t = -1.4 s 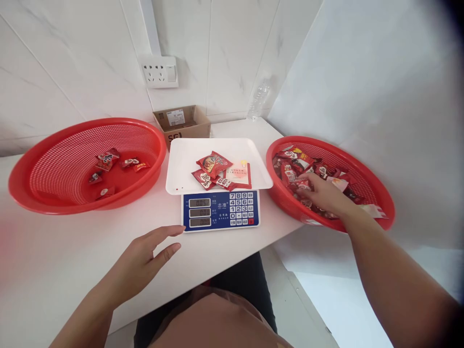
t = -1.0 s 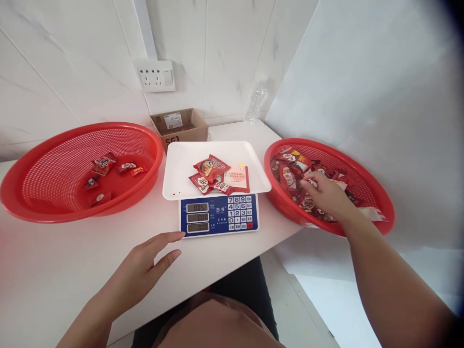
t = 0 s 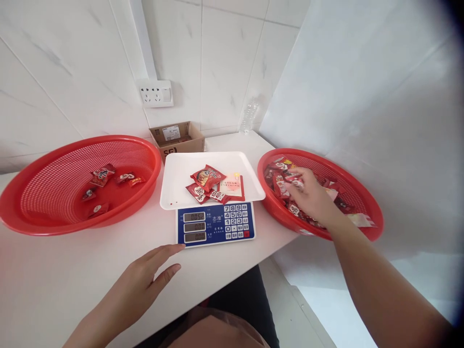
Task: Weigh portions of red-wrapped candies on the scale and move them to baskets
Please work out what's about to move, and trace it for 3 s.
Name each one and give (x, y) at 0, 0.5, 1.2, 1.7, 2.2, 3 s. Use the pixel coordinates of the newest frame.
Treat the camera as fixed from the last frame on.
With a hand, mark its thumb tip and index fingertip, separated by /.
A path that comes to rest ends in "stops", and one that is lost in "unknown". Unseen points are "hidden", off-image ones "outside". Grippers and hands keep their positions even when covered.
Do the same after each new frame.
small red candy with round white label: (294, 180) (226, 188) (226, 188) (224, 188) (224, 187) hidden
left hand: (177, 264)/(184, 245) (166, 269)/(174, 249) (184, 266)/(189, 267) (219, 199)/(226, 197) (226, 188)/(226, 188) (253, 197)/(245, 188)
right hand: (287, 183)/(287, 171) (244, 181)/(241, 165) (278, 208)/(278, 200) stops

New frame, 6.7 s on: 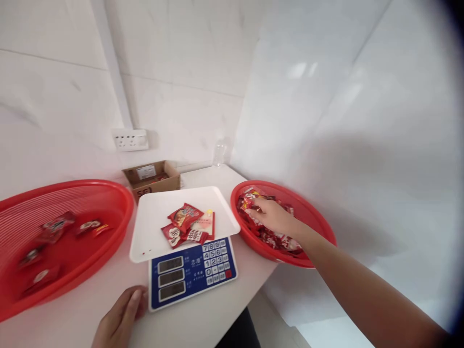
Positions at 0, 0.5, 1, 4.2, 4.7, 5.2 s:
large red snack packet: (185, 216) (185, 216) (185, 216) (185, 216) (194, 218) (142, 206)
small red and yellow candy: (249, 201) (193, 224) (193, 224) (193, 224) hidden hidden
red plastic basket: hidden hidden hidden (41, 253) (23, 260) (23, 260)
left hand: (141, 295)/(145, 296) (132, 292)/(139, 307) (135, 290)/(142, 307) (42, 239)/(40, 220) (205, 221)/(198, 213) (145, 189)/(141, 196)
right hand: (246, 210)/(246, 213) (237, 228)/(235, 225) (259, 246)/(261, 242) (257, 248)/(259, 238) stops

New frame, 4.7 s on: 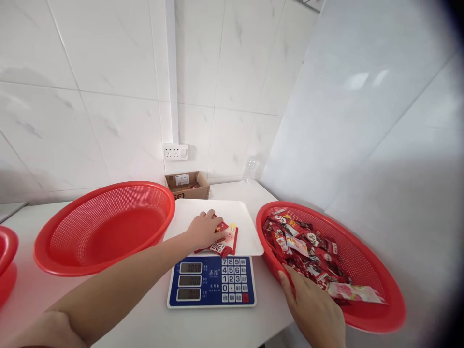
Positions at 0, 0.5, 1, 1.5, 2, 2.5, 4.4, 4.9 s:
large red snack packet: (220, 226) (180, 206) (124, 238) stops
pink and white packet with small red candies: (227, 241) (227, 241) (227, 241) (238, 241) (230, 251) (183, 208) (143, 223) (143, 223)
left hand: (229, 233)/(223, 223) (183, 193)/(178, 197) (201, 225)/(199, 216) (256, 264)/(245, 235) (221, 258)/(236, 253) (190, 208)/(191, 203) (195, 255)/(198, 241) (198, 256)/(201, 237)

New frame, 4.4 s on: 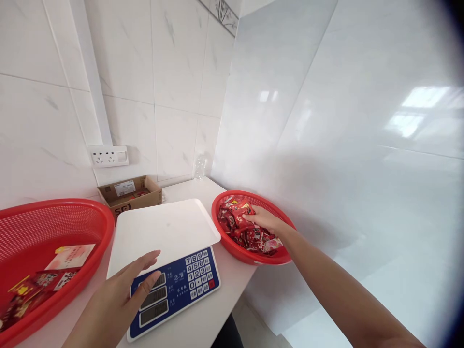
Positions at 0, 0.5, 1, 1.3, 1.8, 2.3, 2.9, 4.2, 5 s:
bright red snack packet: hidden (197, 219) (171, 227) (178, 231) (181, 229) (172, 230) (172, 230) hidden hidden
red packet with circle pattern: hidden hidden (133, 248) (150, 247) (159, 256) (155, 245) stops
left hand: (155, 269)/(156, 253) (158, 269)/(159, 247) (139, 255)/(135, 246) (134, 258)/(142, 245) (140, 272)/(160, 254) (163, 273)/(163, 254) (155, 266)/(157, 246) (141, 261)/(143, 252) (142, 264)/(142, 253)

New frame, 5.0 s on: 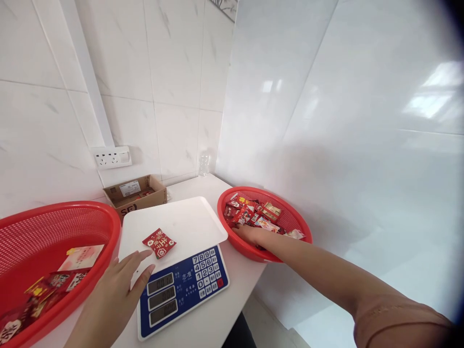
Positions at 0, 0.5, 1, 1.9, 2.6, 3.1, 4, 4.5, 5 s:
handful of small red candies: hidden (244, 221) (205, 223) (186, 238) stops

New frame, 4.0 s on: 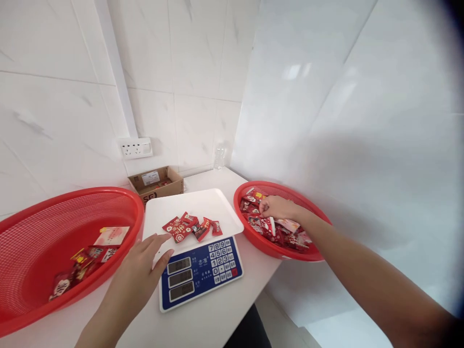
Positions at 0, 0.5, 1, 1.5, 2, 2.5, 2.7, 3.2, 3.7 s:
red and gold snack packet: hidden hidden hidden hidden hidden hidden hidden (275, 203) (207, 218)
right hand: (263, 216)/(262, 216) (263, 203)/(259, 199) (266, 223)/(256, 218) (276, 234)/(268, 231) (277, 217)/(276, 215) (293, 253)/(287, 246) (286, 242)/(288, 245) (285, 202)/(280, 204) (216, 209)/(211, 204)

